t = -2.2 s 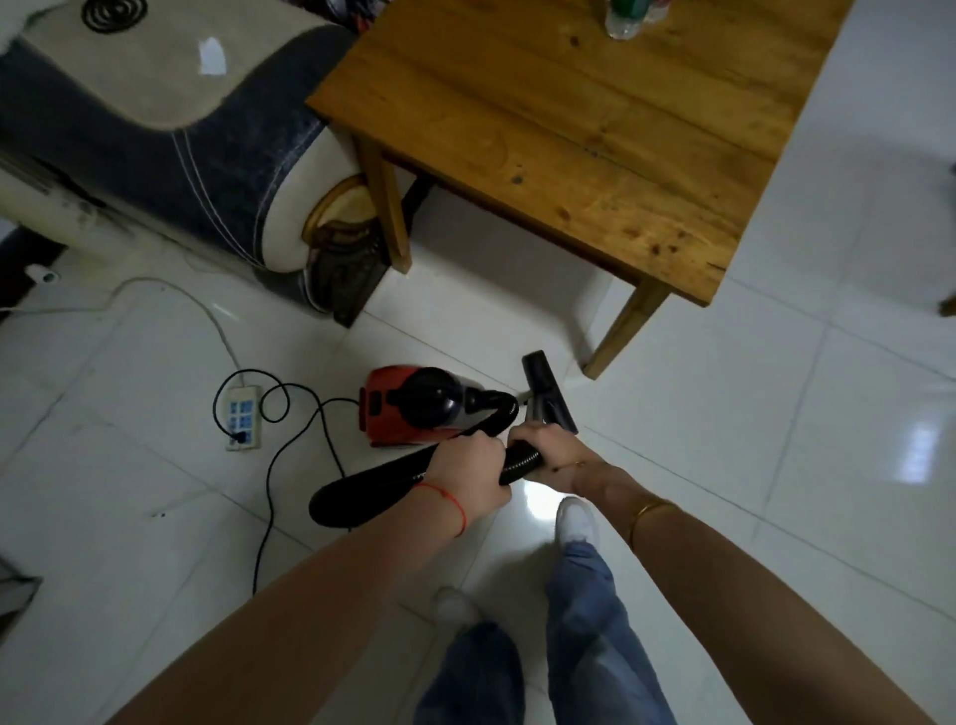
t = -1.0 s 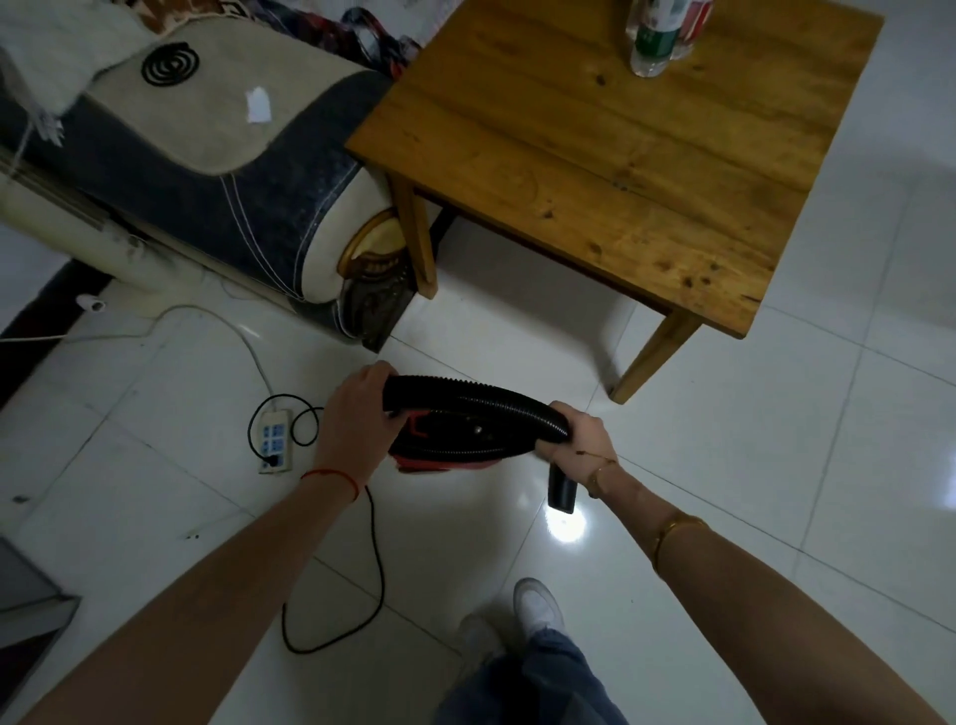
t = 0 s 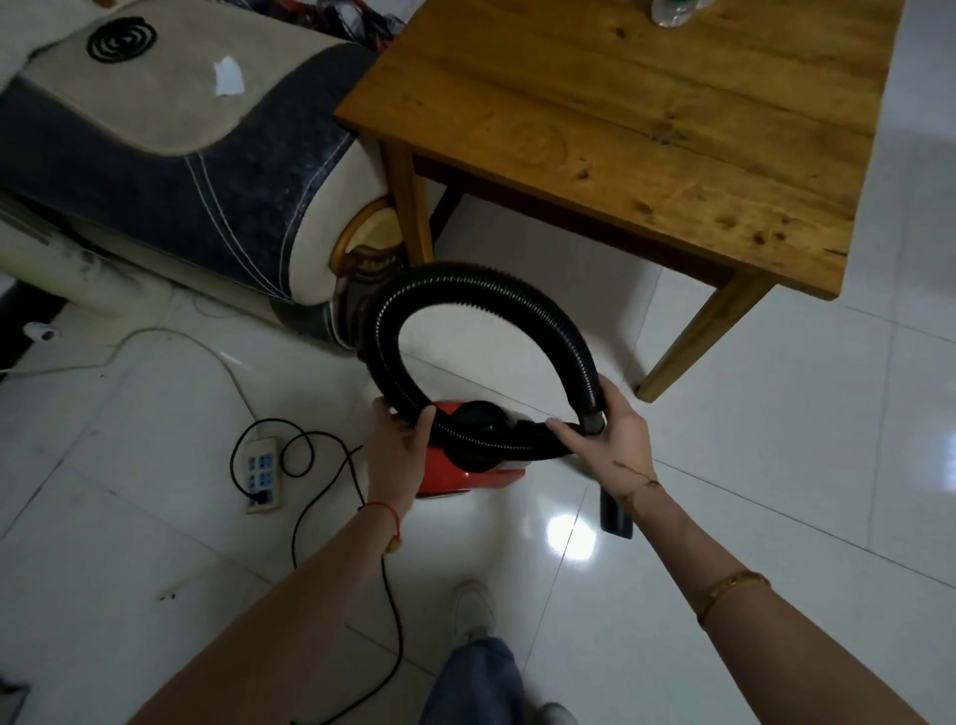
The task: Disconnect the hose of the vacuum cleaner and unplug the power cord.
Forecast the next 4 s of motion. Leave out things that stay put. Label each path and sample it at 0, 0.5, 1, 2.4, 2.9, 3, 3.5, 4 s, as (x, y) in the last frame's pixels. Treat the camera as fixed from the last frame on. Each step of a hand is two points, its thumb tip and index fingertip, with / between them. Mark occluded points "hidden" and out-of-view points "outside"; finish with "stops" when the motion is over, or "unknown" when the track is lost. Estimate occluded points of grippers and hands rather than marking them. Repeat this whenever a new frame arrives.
red and black vacuum cleaner: (468, 451) (468, 451) (468, 451) (468, 451) (470, 456) (468, 454) (433, 428) (398, 399)
black ribbed hose with wand and nozzle: (490, 374) (531, 315) (572, 298) (544, 293) (541, 291) (540, 290) (459, 236) (367, 189)
left hand: (431, 407)/(408, 405) (515, 402)/(493, 364) (556, 387)/(546, 361) (428, 466)/(422, 448) (491, 434)/(479, 419) (490, 433)/(479, 419) (438, 401)/(428, 387) (392, 366)/(379, 360)
right hand: (548, 421)/(578, 373) (527, 437)/(599, 353) (571, 390)/(637, 339) (554, 378)/(586, 342) (555, 375)/(582, 337) (554, 372)/(577, 333) (492, 311)/(498, 271) (396, 248)/(402, 208)

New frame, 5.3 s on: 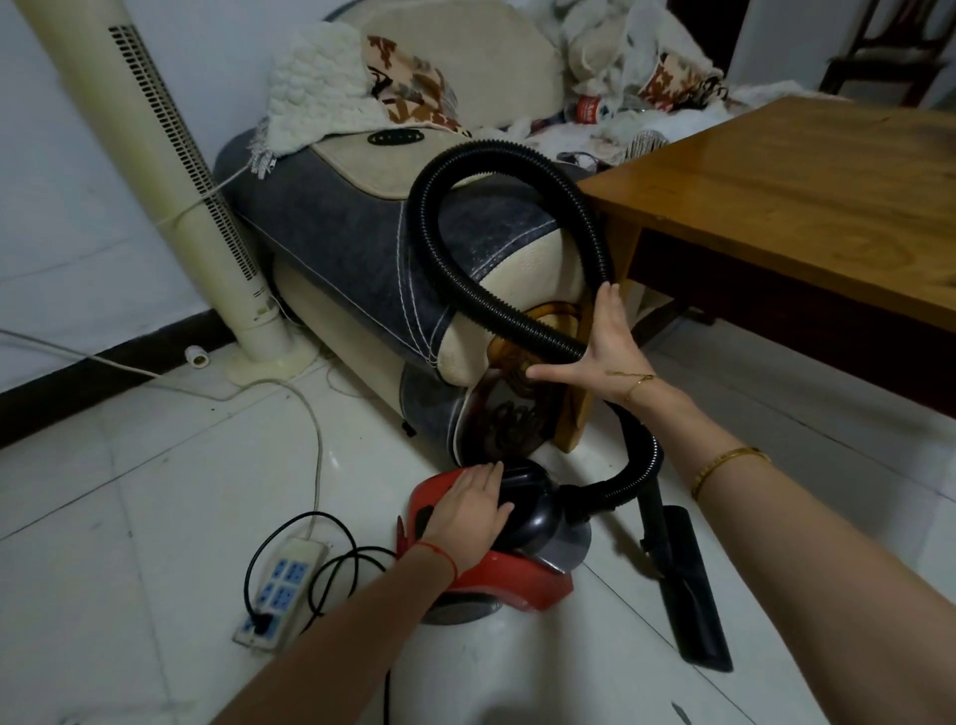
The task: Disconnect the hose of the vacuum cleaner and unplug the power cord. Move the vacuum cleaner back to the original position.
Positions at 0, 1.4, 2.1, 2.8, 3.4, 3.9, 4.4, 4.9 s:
black ribbed hose with wand and nozzle: (530, 321) (559, 354) (559, 354) (559, 354) (559, 354) (559, 354) (559, 354) (545, 369)
black power cord with plug: (321, 565) (321, 565) (286, 563) (222, 684) (212, 716) (204, 590) (353, 469) (420, 473)
left hand: (510, 491)/(498, 446) (256, 636)/(238, 629) (273, 633)/(249, 614) outside outside (246, 557)/(244, 566) (368, 402)/(365, 388) (494, 439)/(491, 430)
right hand: (526, 373)/(606, 280) (289, 603)/(277, 596) (236, 614)/(247, 612) (239, 680)/(234, 677) (241, 708)/(240, 705) (254, 574)/(237, 576) (424, 390)/(437, 365) (545, 415)/(616, 317)

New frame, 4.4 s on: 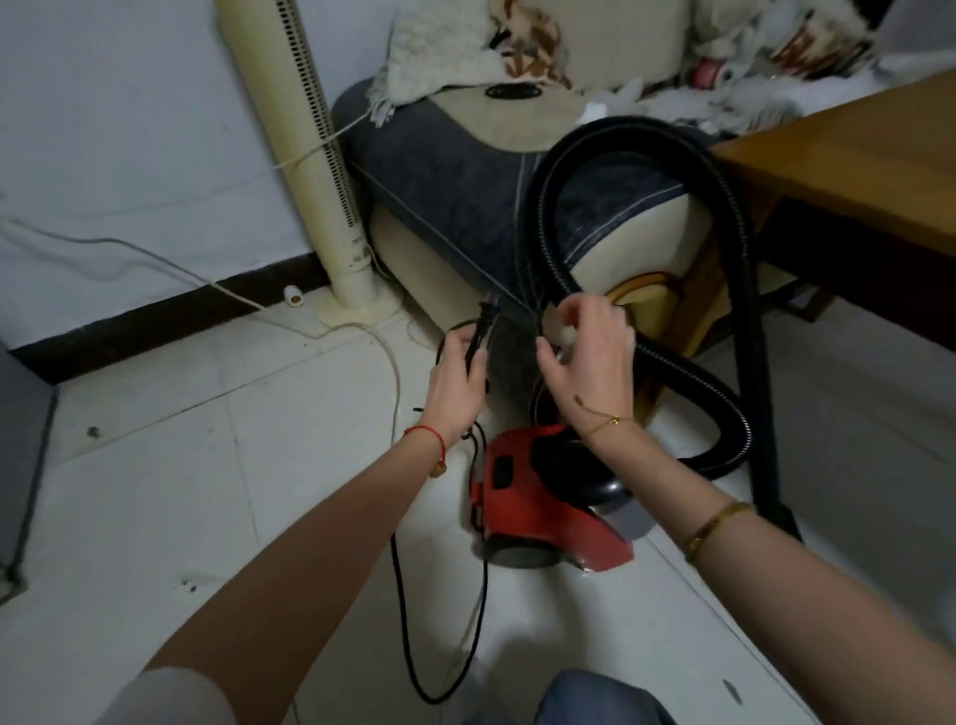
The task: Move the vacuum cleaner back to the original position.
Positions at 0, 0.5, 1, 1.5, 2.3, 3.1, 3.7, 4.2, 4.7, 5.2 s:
black ribbed hose with wand and nozzle: (665, 329) (641, 341) (650, 314) (656, 293) (638, 213) hidden hidden hidden hidden hidden
black power cord with plug: (466, 404) (510, 424) (529, 469) (532, 478) (506, 445) hidden hidden hidden hidden hidden
left hand: (482, 346)/(478, 334) (587, 400)/(583, 392) (614, 436)/(597, 405) (597, 446)/(592, 431) (586, 412)/(574, 393) unknown
right hand: (544, 339)/(560, 316) (648, 382)/(740, 292) (676, 350)/(761, 307) (716, 340)/(735, 319) (777, 200)/(782, 175) unknown

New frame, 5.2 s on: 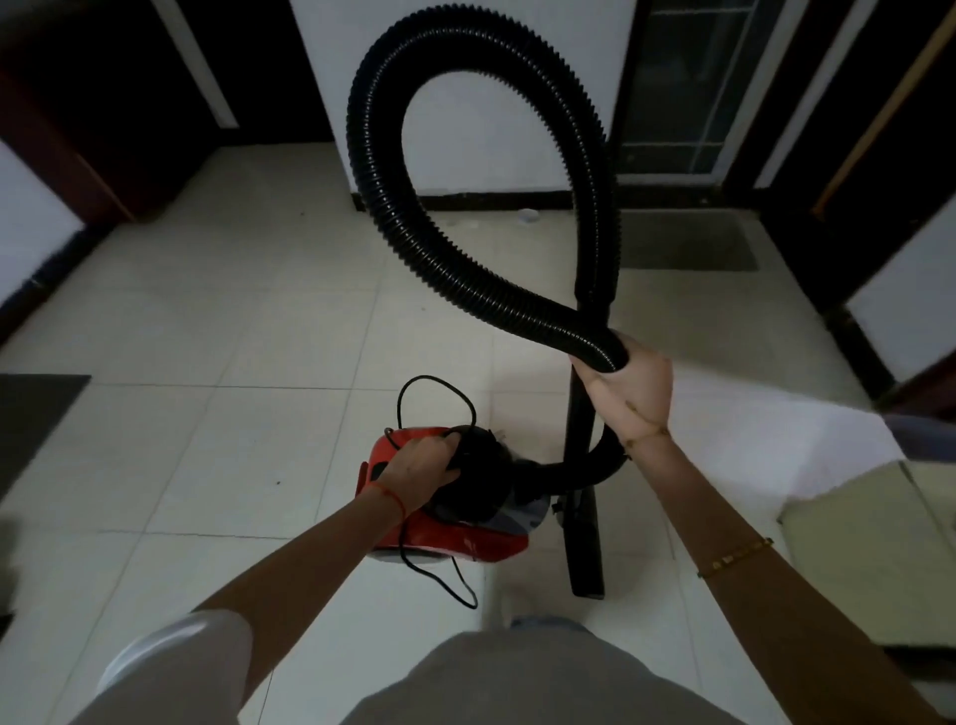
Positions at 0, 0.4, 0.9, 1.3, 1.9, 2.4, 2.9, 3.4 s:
red and black vacuum cleaner: (453, 493) (415, 346) (374, 218) (366, 160) (357, 104) (362, 104) (399, 161) (414, 184)
black ribbed hose with wand and nozzle: (515, 299) (436, 167) (383, 79) (380, 44) (366, 10) (376, 39) (407, 114) (416, 140)
black power cord with plug: (409, 490) (382, 343) (347, 216) (346, 159) (340, 102) (349, 103) (389, 162) (401, 190)
left hand: (458, 466)/(458, 440) (416, 316)/(412, 304) (376, 197)/(374, 195) (368, 145)/(365, 144) (358, 91)/(356, 91) (365, 99)/(366, 97) (403, 156)/(403, 155) (415, 179)/(416, 176)
right hand: (573, 349)/(583, 354) (485, 197)/(491, 201) (420, 99)/(424, 95) (407, 62)/(411, 61) (388, 21)/(393, 18) (395, 46)/(401, 40) (423, 117)/(427, 111) (433, 141)/(437, 136)

